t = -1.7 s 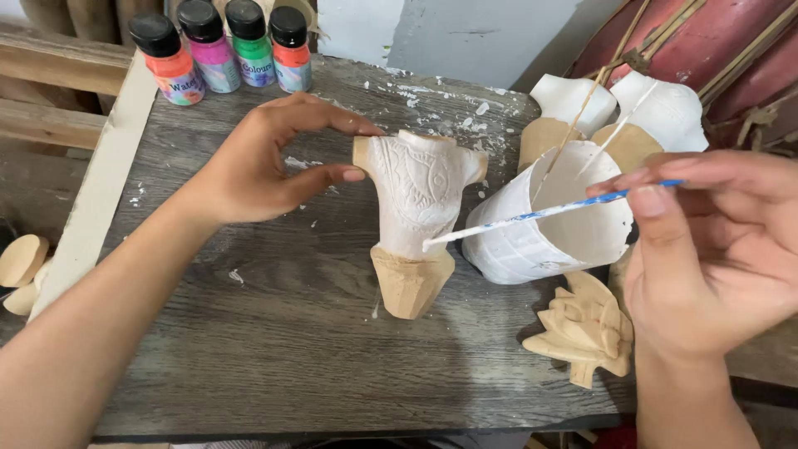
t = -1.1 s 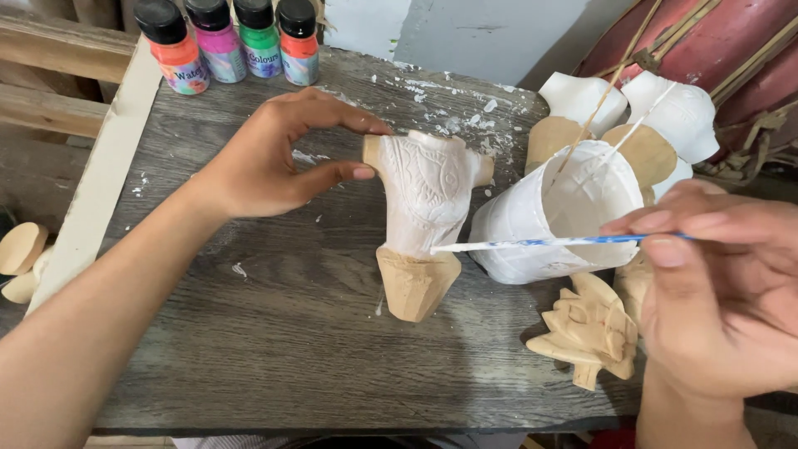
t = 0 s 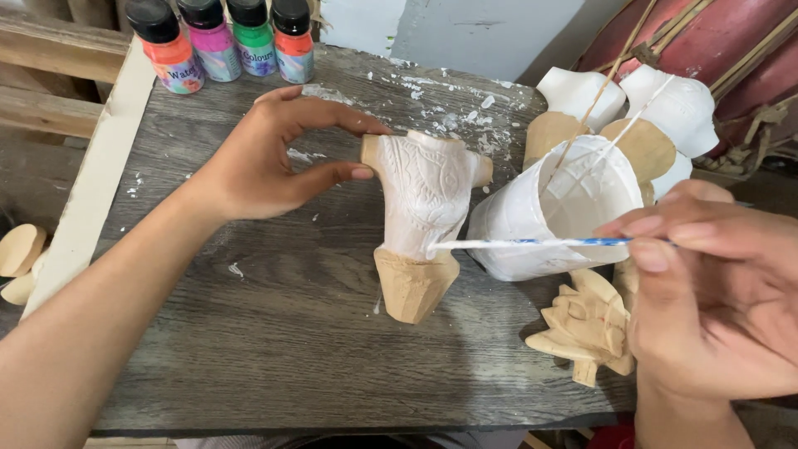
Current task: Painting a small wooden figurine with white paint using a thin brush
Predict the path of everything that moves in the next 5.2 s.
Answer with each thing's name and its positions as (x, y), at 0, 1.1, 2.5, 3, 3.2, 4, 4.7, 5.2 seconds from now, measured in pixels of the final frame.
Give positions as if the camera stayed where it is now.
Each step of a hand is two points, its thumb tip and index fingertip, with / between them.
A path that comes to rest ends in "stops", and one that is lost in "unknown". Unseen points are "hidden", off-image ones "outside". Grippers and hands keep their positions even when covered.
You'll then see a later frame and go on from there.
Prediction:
thin blue paintbrush with white paint: (556, 242) (563, 231) (555, 234) (535, 244) (559, 240) (534, 245) (540, 240) (560, 248)
right hand: (657, 231)/(688, 235) (708, 241)/(743, 240) (687, 236)/(726, 239) (635, 227)/(673, 241) (655, 234)/(693, 243) (638, 224)/(681, 231) (644, 221)/(681, 224) (683, 226)/(722, 229)

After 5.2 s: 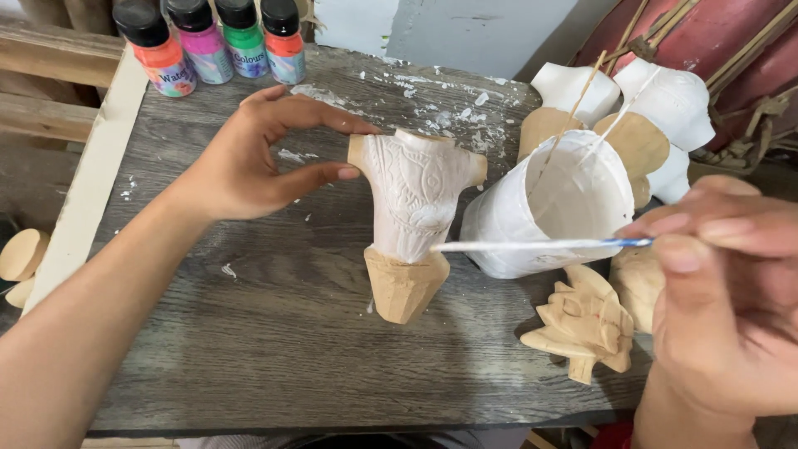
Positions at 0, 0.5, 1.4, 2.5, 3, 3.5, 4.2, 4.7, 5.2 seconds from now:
thin blue paintbrush with white paint: (549, 244) (545, 235) (520, 248) (543, 246) (562, 223) (553, 234) (549, 235) (572, 225) (545, 239)
right hand: (671, 221)/(710, 223) (665, 229)/(703, 228) (614, 223)/(652, 230) (649, 234)/(696, 241) (699, 215)/(732, 218) (676, 221)/(716, 226) (648, 225)/(686, 231) (714, 225)/(741, 227) (655, 223)/(697, 230)

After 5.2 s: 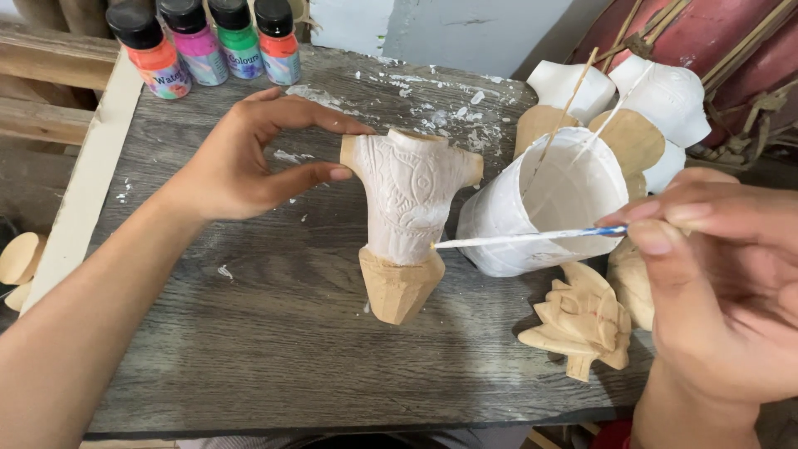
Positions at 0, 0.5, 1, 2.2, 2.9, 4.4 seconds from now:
thin blue paintbrush with white paint: (539, 237) (525, 246) (522, 245) (510, 257) (513, 243) (507, 251)
right hand: (648, 220)/(690, 227) (617, 222)/(658, 222) (612, 223)/(653, 226) (609, 245)/(662, 252) (618, 234)/(666, 247) (607, 245)/(648, 256)

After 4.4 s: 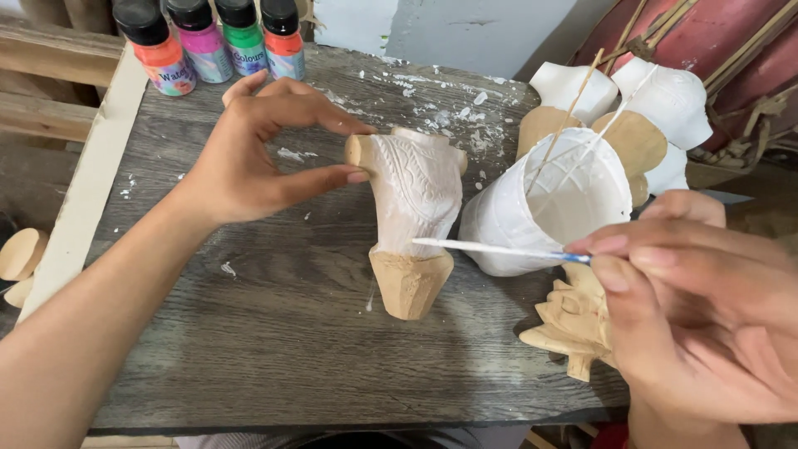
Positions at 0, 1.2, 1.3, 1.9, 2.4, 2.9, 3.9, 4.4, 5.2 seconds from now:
thin blue paintbrush with white paint: (511, 251) (503, 266) (508, 247) (511, 256) (520, 258) (516, 247) (526, 248) (532, 246) (524, 267)
left hand: (362, 185)/(357, 142) (358, 183)/(357, 136) (359, 184)/(358, 137) (359, 185)/(355, 139) (359, 185)/(358, 138) (359, 186)/(358, 139) (358, 187)/(356, 139) (353, 180)/(365, 134) (351, 173)/(368, 132)
right hand: (611, 246)/(652, 257) (592, 279)/(626, 277) (605, 240)/(643, 257) (602, 242)/(596, 270) (616, 239)/(634, 264) (609, 237)/(646, 248) (648, 264)/(696, 279) (652, 248)/(665, 264) (633, 277)/(639, 276)

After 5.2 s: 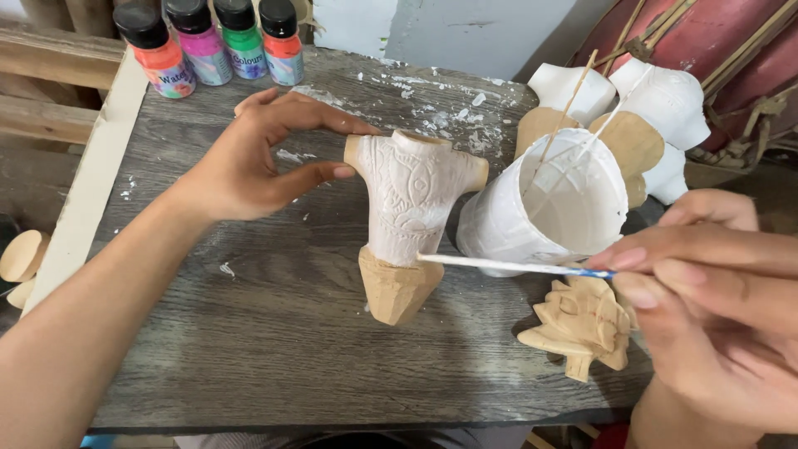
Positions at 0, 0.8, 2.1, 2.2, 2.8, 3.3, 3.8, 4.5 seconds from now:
thin blue paintbrush with white paint: (524, 267) (527, 255) (535, 250) (537, 256) (533, 251) (544, 249) (540, 250) (546, 253)
right hand: (631, 276)/(638, 275) (617, 255)/(656, 248) (641, 247)/(665, 276) (649, 260)/(653, 284) (639, 250)/(676, 257) (654, 260)/(672, 289) (662, 266)/(665, 290) (687, 271)/(725, 287)

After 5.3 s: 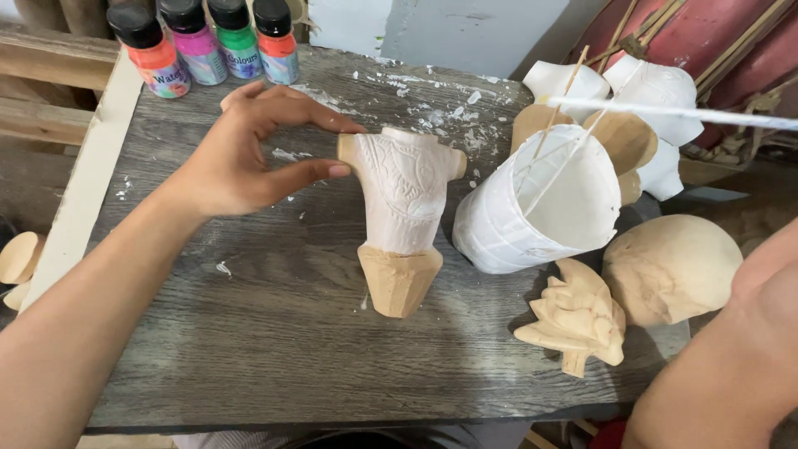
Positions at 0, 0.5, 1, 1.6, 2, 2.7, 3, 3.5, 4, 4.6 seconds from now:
thin blue paintbrush with white paint: (597, 203) (622, 180) (541, 198) (564, 190) (602, 175) (654, 146) (659, 136) (664, 135) (654, 131) (625, 143)
left hand: (344, 174)/(355, 133) (347, 172)/(341, 135) (359, 172)/(350, 135) (366, 167)/(353, 132) stops

